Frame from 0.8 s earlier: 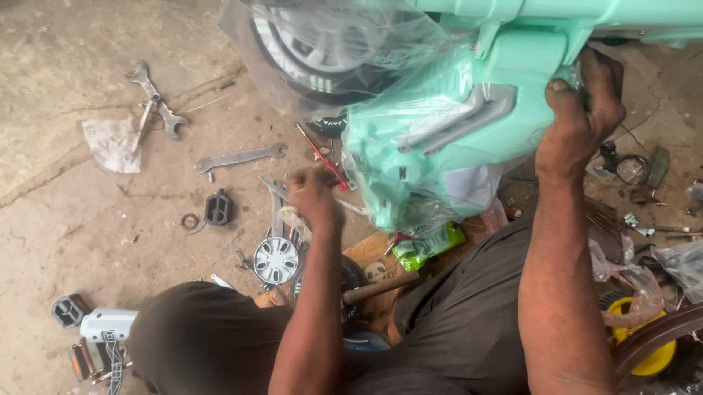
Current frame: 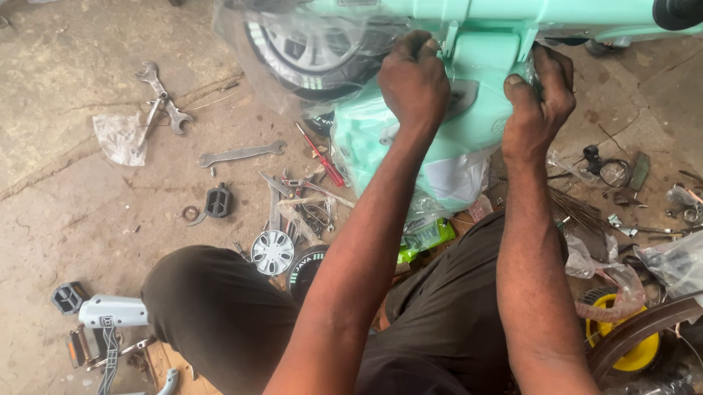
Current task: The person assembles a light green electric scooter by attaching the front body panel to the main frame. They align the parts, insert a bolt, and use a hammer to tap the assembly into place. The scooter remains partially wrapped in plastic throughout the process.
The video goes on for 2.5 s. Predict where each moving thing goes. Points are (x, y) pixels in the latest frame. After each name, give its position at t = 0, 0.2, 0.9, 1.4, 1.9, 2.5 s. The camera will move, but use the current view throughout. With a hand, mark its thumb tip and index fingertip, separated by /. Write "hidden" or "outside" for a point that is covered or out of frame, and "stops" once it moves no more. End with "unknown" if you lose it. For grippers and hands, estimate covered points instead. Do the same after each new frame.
light green toy scooter partly wrapped in plastic: (456, 97) (454, 95) (446, 101) (441, 97) (436, 99) (435, 106)
left hand: (430, 44)/(427, 37) (431, 44)/(429, 34) (421, 47)/(418, 36) (410, 65)/(410, 42) (406, 57)/(406, 44) (402, 52)/(404, 51)
right hand: (514, 85)/(528, 44) (513, 83)/(525, 44) (504, 89)/(508, 50) (492, 83)/(498, 47) (489, 82)/(497, 49) (487, 87)/(497, 46)

